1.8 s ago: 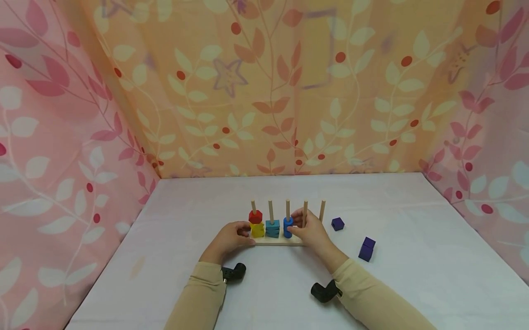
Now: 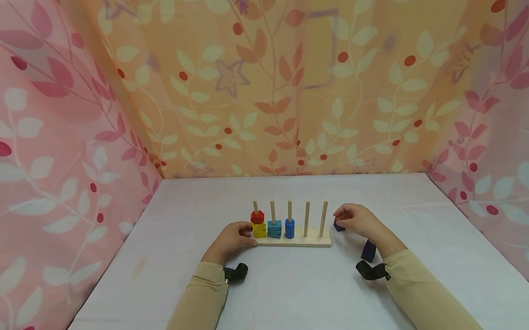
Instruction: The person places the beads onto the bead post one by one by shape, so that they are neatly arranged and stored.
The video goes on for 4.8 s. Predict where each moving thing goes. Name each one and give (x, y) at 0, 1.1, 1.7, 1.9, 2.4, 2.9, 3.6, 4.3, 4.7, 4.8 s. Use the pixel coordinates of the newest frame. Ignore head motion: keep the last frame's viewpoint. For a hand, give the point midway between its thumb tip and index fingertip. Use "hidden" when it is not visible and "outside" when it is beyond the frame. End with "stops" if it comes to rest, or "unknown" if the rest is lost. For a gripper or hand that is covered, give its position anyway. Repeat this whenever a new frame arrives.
purple cube bead: (339, 225) (338, 222) (338, 220) (338, 219) (341, 198) (329, 186) (308, 195) (308, 203) (307, 213) (307, 215)
right hand: (335, 221) (337, 224) (337, 221) (339, 222) (340, 201) (328, 189) (308, 197) (308, 205) (308, 215) (308, 217)

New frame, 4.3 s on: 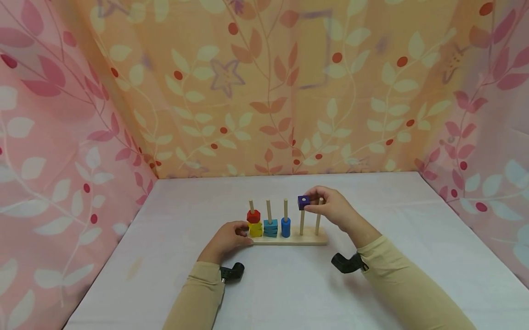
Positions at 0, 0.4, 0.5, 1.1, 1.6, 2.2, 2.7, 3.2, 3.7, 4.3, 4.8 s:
purple cube bead: (303, 202) (303, 212) (303, 214) (302, 227) (301, 231) stops
purple cube bead: (366, 241) (366, 241) (366, 241) (366, 241) (366, 241) (366, 241) (366, 241) (368, 244) (368, 238) (357, 220) (347, 204)
right hand: (304, 204) (304, 213) (303, 216) (303, 228) (303, 233) (333, 223) (364, 240) (370, 247) (370, 243) (357, 220) (346, 204)

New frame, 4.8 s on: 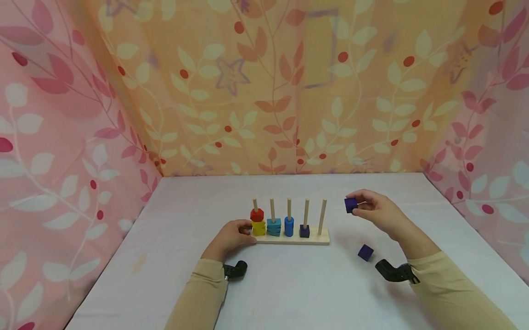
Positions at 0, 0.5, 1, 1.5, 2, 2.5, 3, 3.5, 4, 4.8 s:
purple cube bead: (351, 204) (346, 193) (329, 186) (312, 192) (308, 197) (307, 207) (305, 222) stops
right hand: (350, 204) (344, 195) (327, 189) (311, 194) (307, 198) (308, 209) (307, 224) (308, 227) (339, 229) (365, 254)

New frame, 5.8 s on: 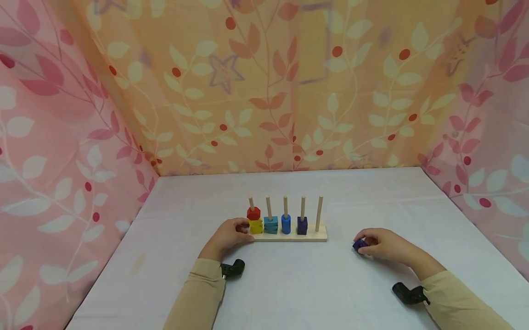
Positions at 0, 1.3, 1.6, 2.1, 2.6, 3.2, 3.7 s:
purple cube bead: (360, 246) (321, 186) (307, 189) (304, 196) (303, 204) (302, 215) hidden
right hand: (356, 249) (320, 189) (308, 191) (303, 198) (303, 206) (303, 218) unknown

